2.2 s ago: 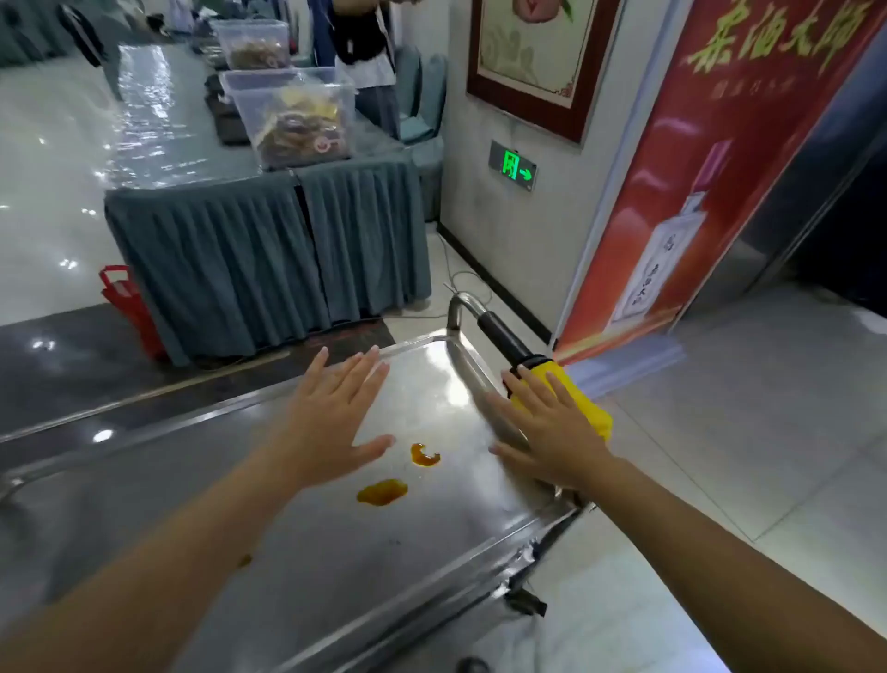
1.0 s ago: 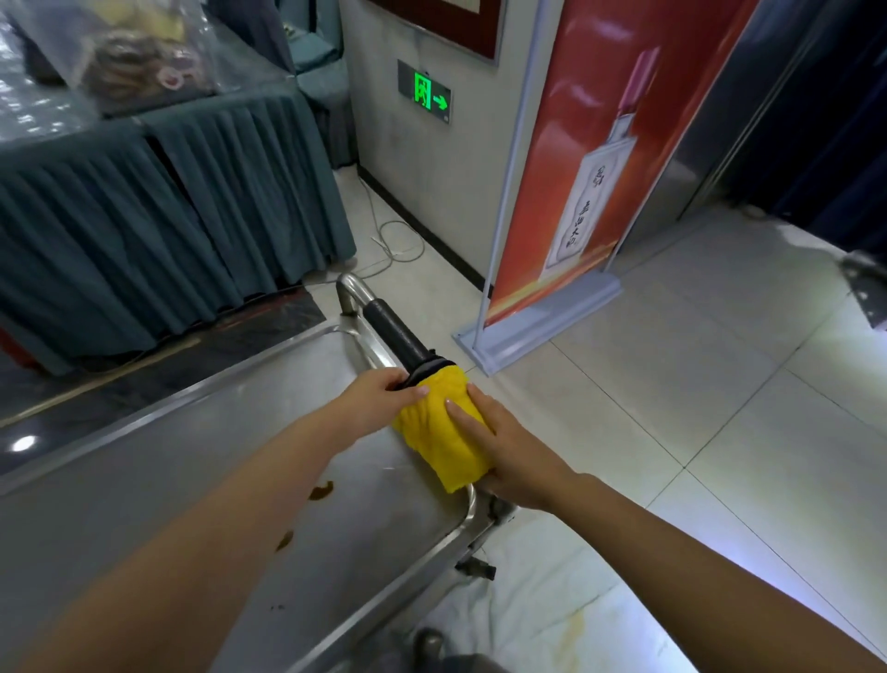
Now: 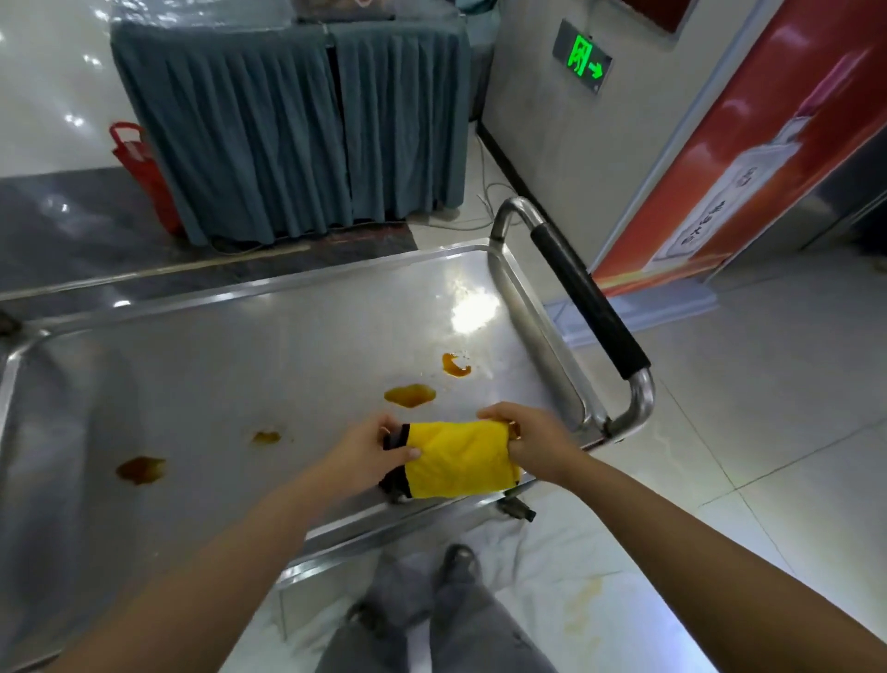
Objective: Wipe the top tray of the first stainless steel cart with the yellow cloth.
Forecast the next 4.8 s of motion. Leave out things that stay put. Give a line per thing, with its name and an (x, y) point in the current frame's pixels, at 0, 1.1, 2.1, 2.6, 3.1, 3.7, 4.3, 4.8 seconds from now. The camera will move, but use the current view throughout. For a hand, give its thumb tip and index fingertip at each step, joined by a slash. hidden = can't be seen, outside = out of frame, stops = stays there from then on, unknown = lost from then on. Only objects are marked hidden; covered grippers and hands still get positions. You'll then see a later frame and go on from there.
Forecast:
yellow cloth with black trim: (455, 459) (492, 424) (527, 436) (492, 353) (445, 256) (461, 334) (467, 397) (456, 413)
left hand: (418, 453)/(402, 440) (431, 478)/(350, 442) (435, 477)/(349, 426) (436, 477)/(344, 431) (434, 478)/(347, 426) (437, 471)/(347, 419) (416, 482)/(315, 456) (402, 486)/(331, 430)
right hand: (504, 442)/(479, 416) (498, 468)/(478, 429) (500, 492)/(502, 436) (476, 408)/(468, 360) (421, 296)/(417, 268) (456, 391)/(437, 354) (439, 422)/(435, 386) (443, 452)/(422, 422)

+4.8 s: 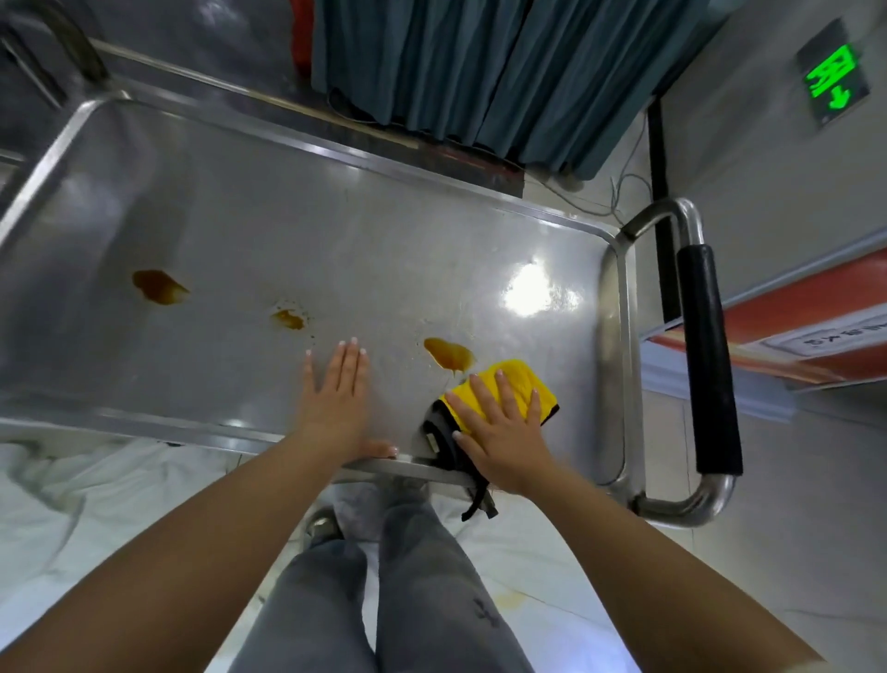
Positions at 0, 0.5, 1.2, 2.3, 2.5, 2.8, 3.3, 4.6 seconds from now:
yellow cloth with black trim: (495, 402) (477, 278) (480, 309) (443, 373) (429, 349) (407, 258) (375, 174) (296, 336)
left hand: (398, 440)/(356, 345) (399, 438)/(359, 346) (406, 438)/(360, 343) (312, 401)/(221, 334) (311, 396)/(219, 330) (310, 390)/(221, 325) (311, 376)/(224, 320) (182, 390)/(86, 325)
right hand: (456, 429)/(451, 388) (447, 303)/(435, 272) (449, 340)/(439, 307) (409, 409)/(407, 375) (395, 374)/(393, 337) (380, 286)/(370, 255) (339, 190)/(336, 163) (254, 379)/(266, 331)

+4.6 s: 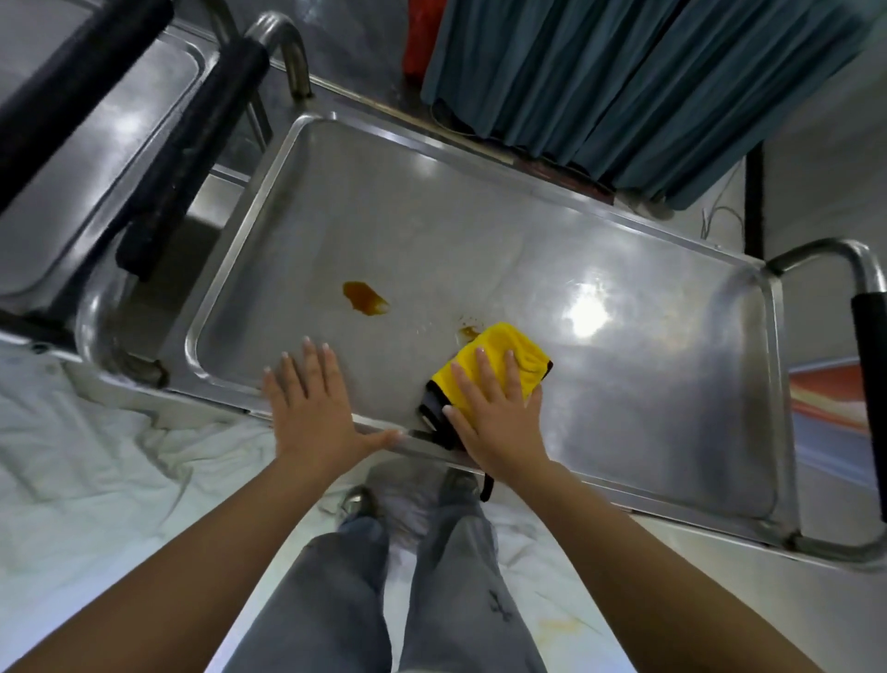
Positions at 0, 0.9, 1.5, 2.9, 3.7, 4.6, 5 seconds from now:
yellow cloth with black trim: (488, 372) (464, 219) (441, 232) (393, 314) (391, 254) (361, 148) (302, 169)
left hand: (407, 418)/(313, 342) (368, 386)/(271, 307) (370, 386)/(274, 307) (301, 359)/(271, 297) (297, 356)/(270, 301) (300, 357)/(272, 296) (298, 354)/(269, 293)
right hand: (449, 408)/(458, 363) (456, 247)/(439, 209) (435, 267)/(410, 227) (342, 325)/(349, 289) (340, 264)/(385, 228) (332, 161)/(353, 120) (313, 194)/(289, 164)

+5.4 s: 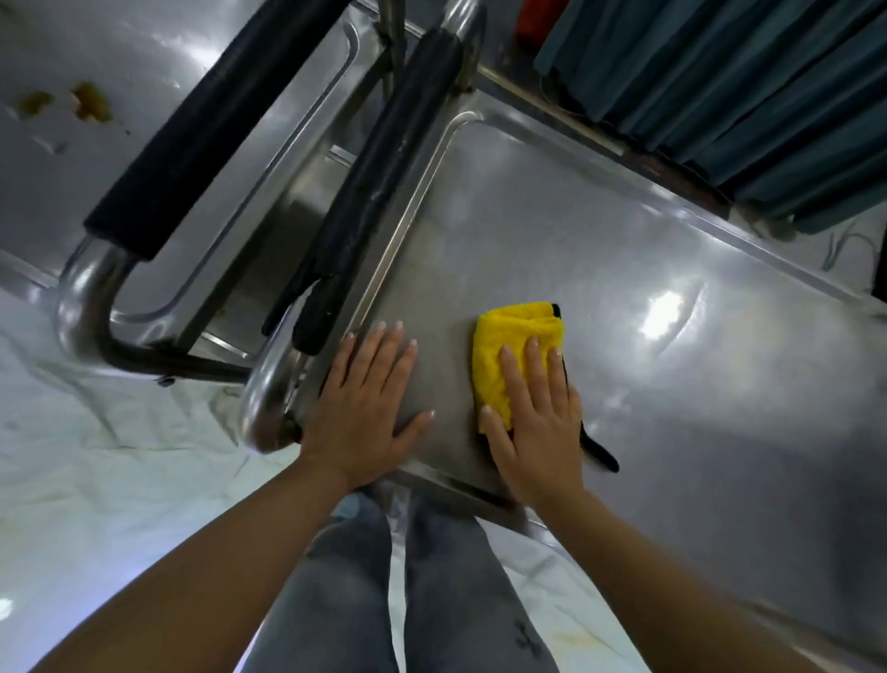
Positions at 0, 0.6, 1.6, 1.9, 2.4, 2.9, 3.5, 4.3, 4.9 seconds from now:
yellow cloth with black trim: (518, 364) (438, 339) (395, 345) (494, 378) (735, 499) (646, 446) (740, 515) (846, 599) outside
left hand: (426, 409)/(405, 341) (409, 436)/(347, 354) (430, 484)/(349, 356) (431, 480)/(391, 382) (577, 490)/(541, 399) (550, 465)/(529, 383) (646, 506)/(612, 397) (683, 540)/(657, 427) outside/(593, 622)
right hand: (489, 405)/(505, 351) (399, 363)/(420, 310) (373, 396)/(366, 342) (469, 412)/(471, 358) (694, 503)/(727, 462) (628, 494)/(632, 439) (688, 516)/(732, 480) (813, 620)/(840, 576) outside

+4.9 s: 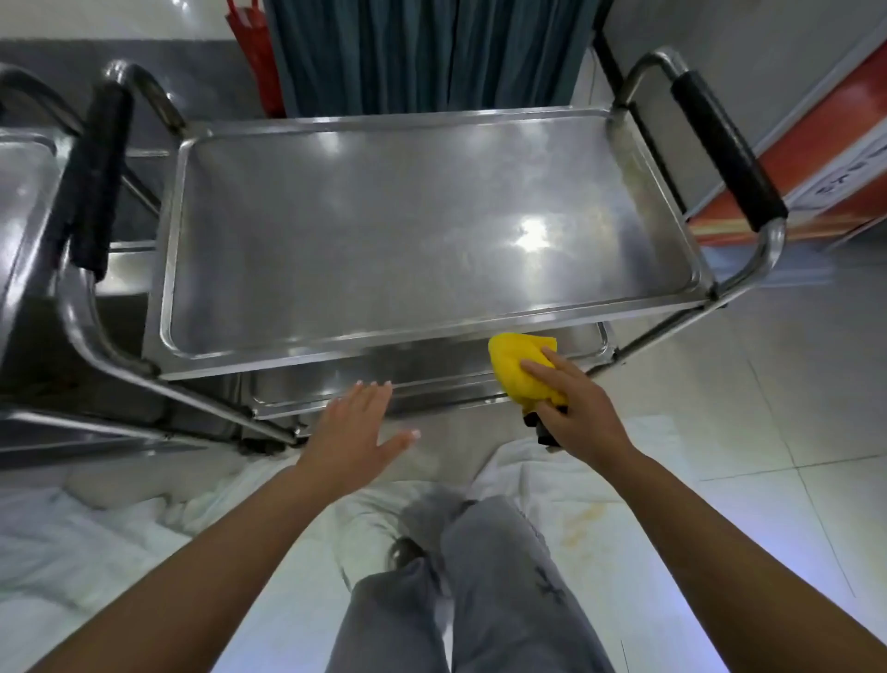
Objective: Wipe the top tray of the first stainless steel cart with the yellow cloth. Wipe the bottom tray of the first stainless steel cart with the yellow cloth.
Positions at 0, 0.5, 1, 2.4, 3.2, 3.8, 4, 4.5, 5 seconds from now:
yellow cloth with black trim: (527, 372) (515, 378) (496, 361) (566, 322) (494, 345) (449, 356) (378, 372) (337, 377) (336, 384)
left hand: (414, 429)/(388, 376) (442, 418)/(419, 380) (462, 362)/(435, 337) (459, 368)/(439, 334) (415, 386)/(382, 352) (346, 395)/(294, 367) (347, 394)/(295, 369) (347, 402)/(295, 371) (310, 412)/(267, 386)
right hand: (541, 402)/(523, 360) (526, 399)/(509, 372) (497, 376)/(496, 358) (553, 329)/(561, 309) (487, 355)/(485, 332) (446, 369)/(438, 346) (379, 388)/(365, 367) (348, 385)/(327, 375) (346, 391)/(324, 380)

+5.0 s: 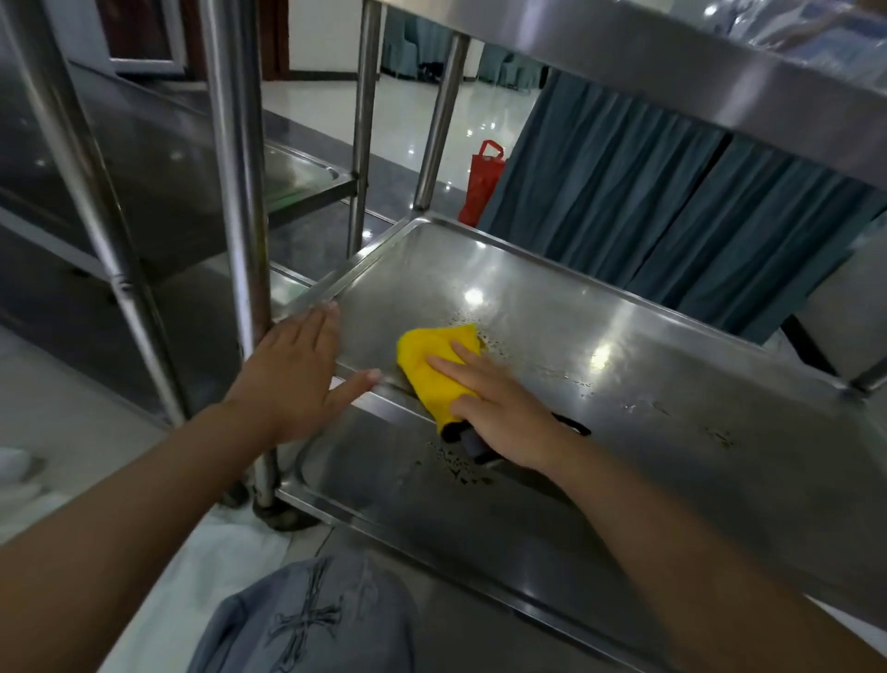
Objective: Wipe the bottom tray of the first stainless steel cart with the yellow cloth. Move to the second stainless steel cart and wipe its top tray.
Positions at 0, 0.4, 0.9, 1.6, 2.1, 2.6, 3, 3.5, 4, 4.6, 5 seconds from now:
yellow cloth with black trim: (442, 370) (399, 332) (416, 341) (646, 429) (872, 512) (785, 503) hidden hidden hidden outside outside
left hand: (374, 374)/(332, 308) (371, 365)/(334, 306) (366, 368)/(335, 335) (599, 434)/(551, 414) (623, 450)/(575, 404) (617, 464)/(576, 415) unknown
right hand: (449, 393)/(427, 349) (406, 353)/(389, 315) (413, 356)/(402, 319) (634, 449)/(630, 405) (842, 516)/(857, 485) (792, 544)/(768, 491) unknown

